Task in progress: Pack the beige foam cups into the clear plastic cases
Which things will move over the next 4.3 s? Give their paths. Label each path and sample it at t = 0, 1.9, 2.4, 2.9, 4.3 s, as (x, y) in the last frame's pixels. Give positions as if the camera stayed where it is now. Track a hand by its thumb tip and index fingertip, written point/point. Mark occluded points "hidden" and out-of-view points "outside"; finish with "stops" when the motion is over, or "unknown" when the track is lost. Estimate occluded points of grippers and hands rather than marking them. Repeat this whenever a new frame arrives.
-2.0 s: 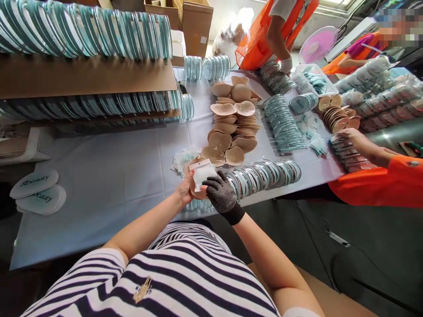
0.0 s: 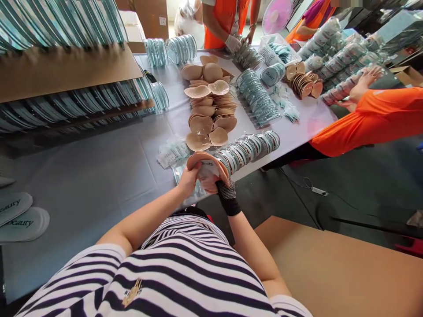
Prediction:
beige foam cup pair: (208, 165) hidden hidden (233, 190) (210, 183)
small white sachet: (208, 173) hidden hidden (230, 195) hidden
left hand: (199, 161)/(199, 159) (208, 179)/(212, 179) (206, 189)/(211, 179) (203, 185)/(208, 180) (206, 185)/(215, 164)

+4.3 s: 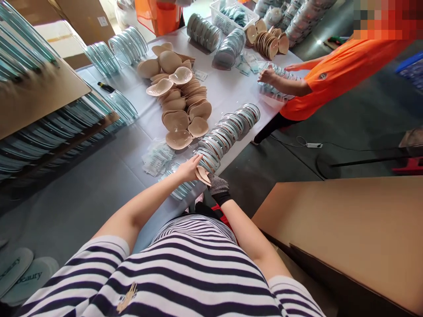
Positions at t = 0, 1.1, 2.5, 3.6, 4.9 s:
left hand: (200, 179)/(203, 156) (203, 181)/(204, 164) (202, 181)/(205, 178) (202, 178)/(203, 175) (190, 169)/(190, 164)
right hand: (208, 180)/(206, 174) (210, 177)/(208, 176) (211, 181)/(209, 181) (208, 183)/(207, 181) (205, 171)/(204, 170)

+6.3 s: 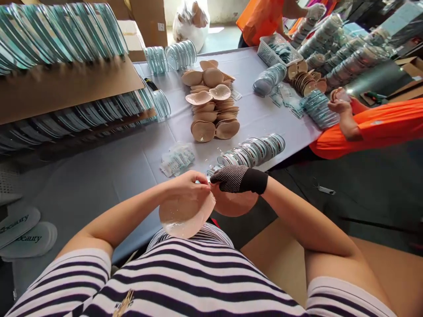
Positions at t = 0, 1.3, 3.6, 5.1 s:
beige foam cup pair: (209, 202) (212, 216) (199, 219) (171, 168)
left hand: (212, 189)/(207, 193) (214, 204)/(210, 210) (204, 195)/(208, 203) (158, 163)/(175, 165)

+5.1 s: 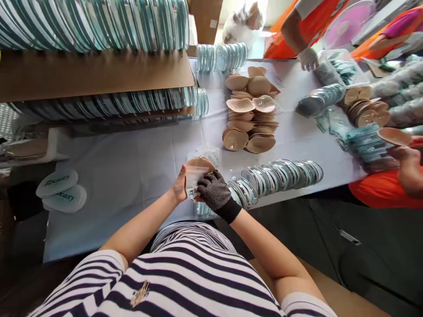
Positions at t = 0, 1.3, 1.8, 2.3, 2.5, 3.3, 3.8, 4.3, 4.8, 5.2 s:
beige foam cup pair: (200, 172) (246, 218) (222, 220) (226, 221) (219, 207) hidden hidden hidden hidden hidden
small white sachet: (195, 180) (241, 222) hidden hidden hidden hidden hidden hidden hidden hidden
left hand: (191, 164)/(204, 170) (215, 210)/(221, 201) (215, 202)/(215, 203) (215, 203)/(221, 185) (214, 205)/(221, 187) (217, 210)/(222, 189) (219, 211)/(222, 202) (219, 210)/(221, 202) (222, 211)/(223, 202) (215, 197)/(219, 196)
right hand: (196, 195)/(198, 192) (248, 232)/(248, 225) (223, 232)/(228, 220) (224, 227)/(230, 216) (219, 217)/(225, 210) (222, 218)/(222, 212) (222, 215)/(219, 209) (221, 213)/(222, 208) (230, 200)/(228, 200) (269, 145)/(266, 137)

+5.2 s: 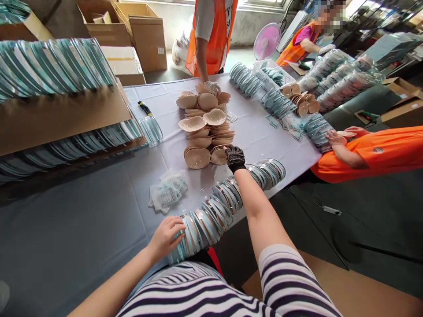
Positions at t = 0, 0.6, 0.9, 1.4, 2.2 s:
beige foam cup pair: (210, 157) (209, 157) (199, 186) (204, 260) (167, 307)
left hand: (182, 232)/(186, 229) (179, 220)/(182, 212) (190, 189)/(194, 173) (201, 264)/(200, 259) (184, 299)/(178, 299)
right hand: (227, 155)/(224, 148) (214, 153)/(214, 151) (199, 177)/(200, 174) (221, 235)/(213, 232) (185, 301)/(184, 291)

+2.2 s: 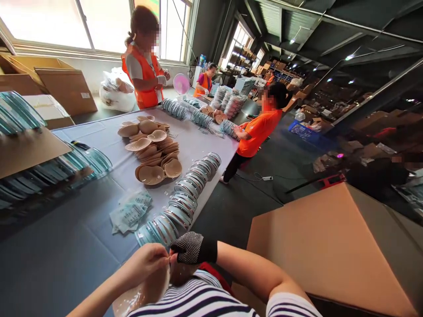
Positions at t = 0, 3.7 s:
beige foam cup pair: (159, 280) (171, 228)
left hand: (169, 259)/(165, 267) (157, 219)/(161, 219)
right hand: (171, 262)/(170, 260) (171, 201)/(168, 201)

